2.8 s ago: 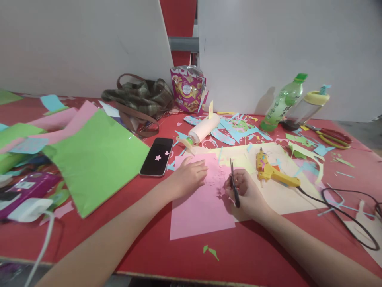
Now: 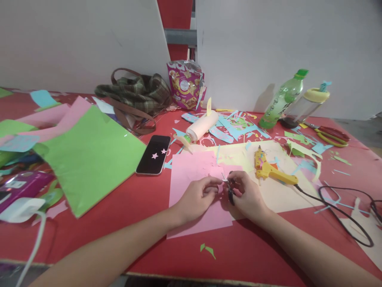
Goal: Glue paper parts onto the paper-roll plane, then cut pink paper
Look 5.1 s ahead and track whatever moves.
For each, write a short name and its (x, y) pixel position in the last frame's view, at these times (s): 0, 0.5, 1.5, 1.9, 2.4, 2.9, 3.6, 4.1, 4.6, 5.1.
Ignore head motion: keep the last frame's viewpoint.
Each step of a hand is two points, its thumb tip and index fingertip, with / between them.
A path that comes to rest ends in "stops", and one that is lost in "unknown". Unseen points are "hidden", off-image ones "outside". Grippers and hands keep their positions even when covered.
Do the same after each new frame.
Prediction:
black-handled scissors: (230, 190) (226, 192) (234, 178) (234, 177) (232, 179) (225, 186) (223, 190) (221, 189) (220, 192) (219, 198)
small pink paper piece: (218, 175) (217, 179) (221, 175) (221, 176) (214, 173) (209, 170) (210, 173) (210, 172) (209, 169) (205, 173)
left hand: (217, 191)/(224, 186) (221, 194)/(224, 190) (216, 190)/(211, 165) (222, 187)/(219, 193) (215, 177)/(210, 185) (206, 168)/(200, 176) (210, 174)/(203, 182) (209, 174)/(202, 181) (209, 175)/(200, 180) (203, 182)/(195, 185)
right hand: (231, 192)/(229, 180) (230, 195)/(224, 186) (224, 185)/(232, 173) (224, 184)/(232, 173) (224, 184)/(229, 175) (226, 195)/(224, 188) (223, 197)/(220, 190) (220, 196)/(220, 190) (219, 199)/(220, 193) (217, 208)/(218, 201)

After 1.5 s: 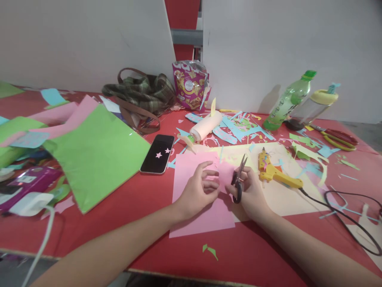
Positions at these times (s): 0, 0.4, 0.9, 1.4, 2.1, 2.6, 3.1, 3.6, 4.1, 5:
black-handled scissors: (238, 179) (238, 178) (236, 181) (229, 188) (226, 191) (224, 191) (223, 193) (222, 199) stops
small pink paper piece: (224, 176) (224, 177) (218, 174) (213, 170) (214, 174) (214, 173) (213, 170) (209, 173) (209, 176) (202, 187)
left hand: (220, 191)/(214, 166) (226, 189)/(222, 194) (219, 178)/(213, 186) (210, 168)/(203, 176) (214, 175)/(207, 183) (213, 175)/(206, 181) (212, 176)/(204, 181) (206, 182)/(198, 185) (207, 187)/(197, 189) (206, 190)/(191, 185)
right hand: (227, 186)/(236, 175) (227, 185)/(236, 174) (228, 185)/(232, 177) (230, 196)/(227, 189) (226, 198)/(223, 191) (224, 197)/(223, 191) (223, 200)/(223, 195) (220, 209)/(221, 202) (223, 210)/(222, 202) (222, 213)/(222, 206)

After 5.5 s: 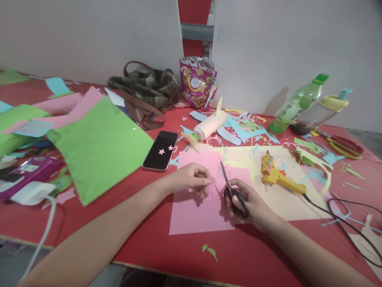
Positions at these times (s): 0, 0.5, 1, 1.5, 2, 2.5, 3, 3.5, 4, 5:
black-handled scissors: (230, 191) (240, 187) (240, 186) (236, 191) (239, 184) (242, 184) (241, 183) (234, 185) (233, 186) (239, 184)
small pink paper piece: (212, 183) (225, 194) (226, 194) (225, 196) (222, 192) (214, 166) (231, 147) (225, 153) (223, 154) (226, 157)
left hand: (214, 184)/(207, 188) (227, 195)/(224, 203) (226, 197)/(221, 208) (223, 201)/(218, 212) (220, 192)/(217, 204) (212, 165)/(206, 177) (230, 145)/(223, 158) (224, 152)/(215, 163) (221, 153)/(214, 163) (224, 157)/(215, 168)
right hand: (231, 197)/(228, 191) (227, 194)/(236, 184) (228, 194)/(237, 183) (226, 202)/(234, 189) (233, 190)/(236, 182) (243, 193)/(234, 175) (243, 191)/(234, 175) (235, 197)/(230, 183) (234, 196)/(236, 192) (255, 213)/(237, 190)

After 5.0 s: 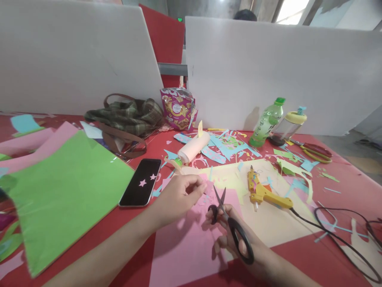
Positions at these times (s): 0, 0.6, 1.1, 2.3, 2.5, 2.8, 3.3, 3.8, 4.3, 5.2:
black-handled scissors: (224, 214) (224, 213) (222, 212) (221, 215) (222, 214) (222, 214) (222, 214) (221, 219) (219, 222) (219, 224)
small pink paper piece: (207, 185) (208, 187) (209, 190) (212, 196) (212, 196) (213, 197) (213, 198) (211, 199) (210, 200) (209, 203)
left hand: (205, 186)/(197, 199) (207, 187)/(198, 199) (207, 189)/(199, 200) (208, 194)/(201, 207) (208, 194)/(200, 207) (210, 195)/(205, 209) (210, 196)/(205, 210) (210, 198)/(196, 209) (208, 199)/(199, 213) (207, 204)/(200, 217)
right hand: (241, 250)/(223, 221) (242, 246)/(223, 219) (237, 241)/(224, 220) (233, 235)/(224, 222) (235, 239)/(224, 219) (237, 243)/(224, 220) (239, 240)/(226, 223) (237, 243)/(226, 228) (238, 248)/(226, 230) (236, 247)/(226, 231)

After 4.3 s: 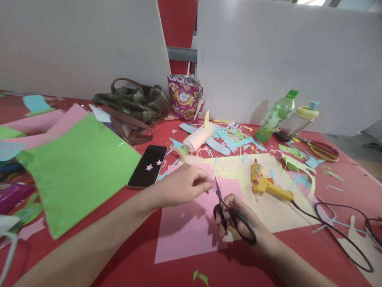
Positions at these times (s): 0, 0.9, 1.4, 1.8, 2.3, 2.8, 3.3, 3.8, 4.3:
black-handled scissors: (223, 205) (222, 207) (223, 205) (224, 205) (226, 203) (228, 202) stops
small pink paper piece: (214, 185) (214, 187) (214, 188) (216, 190) (219, 193) (222, 192) (226, 190) stops
left hand: (212, 184)/(204, 196) (212, 188)/(204, 200) (217, 190)/(209, 201) (219, 191)/(208, 202) (220, 189)/(209, 202) (223, 189)/(213, 201) (225, 186)/(219, 202) (225, 187)/(222, 204) (225, 186)/(222, 202)
right hand: (240, 227)/(229, 213) (238, 226)/(228, 214) (238, 226)/(229, 214) (239, 227)/(229, 214) (240, 223)/(229, 212) (242, 220)/(230, 210) (243, 218)/(232, 208) (239, 217)/(230, 207) (237, 217)/(231, 207)

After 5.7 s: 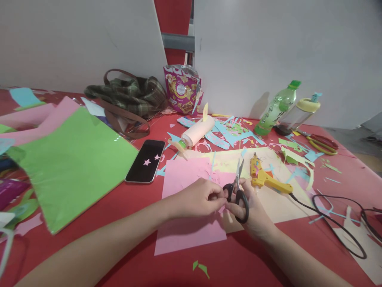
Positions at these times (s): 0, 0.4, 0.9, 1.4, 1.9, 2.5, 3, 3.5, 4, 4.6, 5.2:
black-handled scissors: (237, 189) (241, 186) (232, 189) (226, 196) (227, 194) (227, 194) (227, 194) (227, 193) (226, 193) stops
small pink paper piece: (226, 199) (228, 198) (217, 173) (218, 175) (219, 175) (219, 175) (219, 175) (219, 175) (218, 175) (217, 177) (216, 178)
left hand: (224, 201)/(218, 213) (228, 198)/(222, 209) (219, 174)/(210, 185) (218, 176)/(215, 187) (219, 177)/(217, 188) (218, 177)/(216, 188) (218, 176)/(216, 188) (218, 176)/(215, 189) (219, 176)/(215, 188) (219, 179)/(215, 190) (218, 180)/(210, 191)
right hand: (226, 204)/(235, 190) (230, 199)/(240, 189) (231, 207)/(235, 194) (237, 220)/(227, 203) (239, 220)/(227, 202) (238, 220)/(227, 202) (238, 220)/(227, 202) (239, 209)/(230, 204) (236, 209)/(230, 203) (237, 213)/(230, 206) (237, 216)/(230, 207)

